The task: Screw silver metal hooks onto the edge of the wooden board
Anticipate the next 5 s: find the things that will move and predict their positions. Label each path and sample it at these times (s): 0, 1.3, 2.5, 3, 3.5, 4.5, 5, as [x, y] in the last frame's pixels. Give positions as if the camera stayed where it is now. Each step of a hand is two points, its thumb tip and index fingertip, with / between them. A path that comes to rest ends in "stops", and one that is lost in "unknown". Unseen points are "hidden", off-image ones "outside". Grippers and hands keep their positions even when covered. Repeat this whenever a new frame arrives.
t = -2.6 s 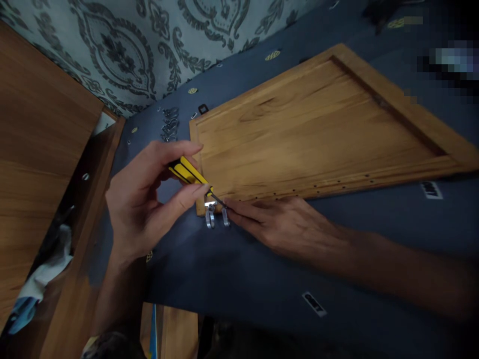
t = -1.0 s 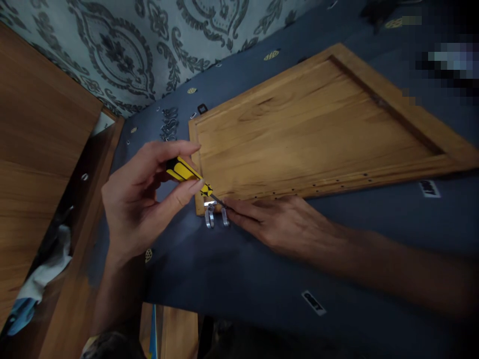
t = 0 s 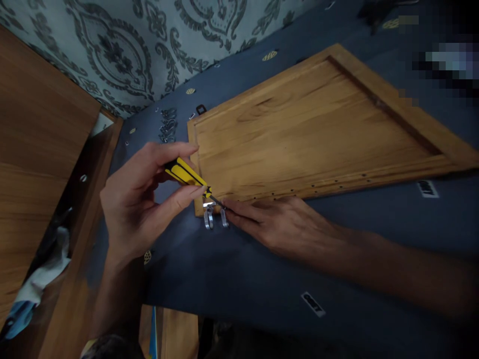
left hand: [207, 189]/[202, 144] [198, 180]/[206, 145] [196, 183]/[202, 141] [203, 187]/[213, 146] [195, 187]/[213, 140] [195, 188]/[214, 146] [197, 187]/[213, 145]

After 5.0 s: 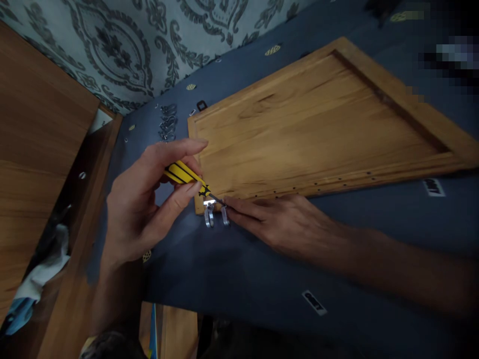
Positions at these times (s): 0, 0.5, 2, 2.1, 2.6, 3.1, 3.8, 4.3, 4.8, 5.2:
left hand: [198, 184]/[216, 139] [199, 185]/[215, 137] [207, 187]/[215, 136] [209, 189]/[215, 137] [214, 193]/[196, 127] [197, 179]/[188, 132] [205, 183]/[198, 132] [203, 178]/[210, 137] [205, 175]/[221, 139] [203, 175]/[215, 138]

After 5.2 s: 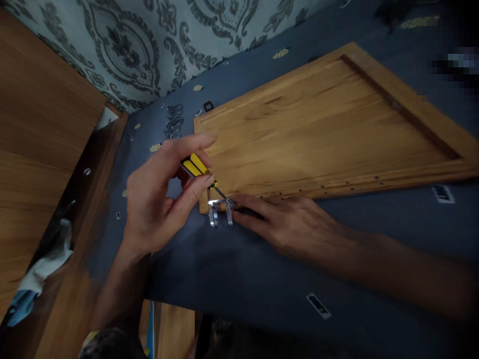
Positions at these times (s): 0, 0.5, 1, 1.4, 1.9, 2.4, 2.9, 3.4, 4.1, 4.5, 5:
yellow and black screwdriver: [204, 174] [205, 173] [206, 176] [212, 186] [208, 179] [208, 178] [205, 176] [209, 176] [203, 179] [191, 172] [202, 175]
left hand: [213, 174]/[229, 136] [213, 174]/[227, 137] [214, 179]/[232, 142] [228, 194]/[242, 163] [223, 181]/[241, 150] [223, 176]/[237, 148] [213, 178]/[231, 148] [219, 178]/[239, 146] [215, 183]/[225, 149] [204, 166]/[199, 130] [212, 174]/[216, 145]

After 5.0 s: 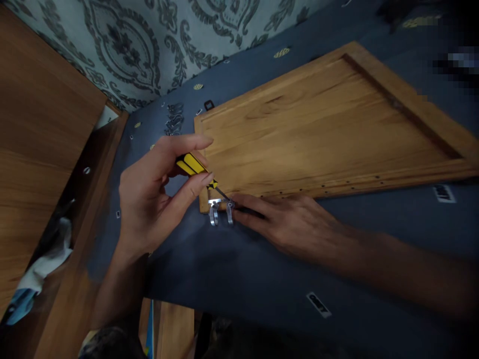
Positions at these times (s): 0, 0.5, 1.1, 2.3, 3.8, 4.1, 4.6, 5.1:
left hand: [213, 172]/[217, 142] [216, 178]/[231, 143] [221, 171]/[228, 142] [202, 178]/[216, 130] [214, 177]/[230, 142] [216, 180]/[230, 149] [215, 177]/[225, 147] [222, 174]/[226, 145]

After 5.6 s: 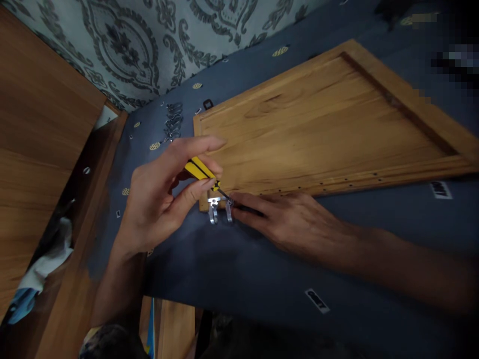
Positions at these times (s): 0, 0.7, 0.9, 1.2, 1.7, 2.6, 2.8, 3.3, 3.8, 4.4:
yellow and black screwdriver: [207, 175] [207, 173] [205, 173] [203, 171] [200, 170] [205, 173] [195, 170] [200, 173] [202, 174] [206, 175]
left hand: [215, 180]/[232, 143] [225, 179]/[228, 143] [220, 177]/[227, 141] [211, 174]/[222, 133] [213, 174]/[225, 135] [216, 178]/[229, 144] [213, 175]/[216, 135] [214, 179]/[226, 136] [214, 180]/[227, 139] [218, 189]/[236, 139]

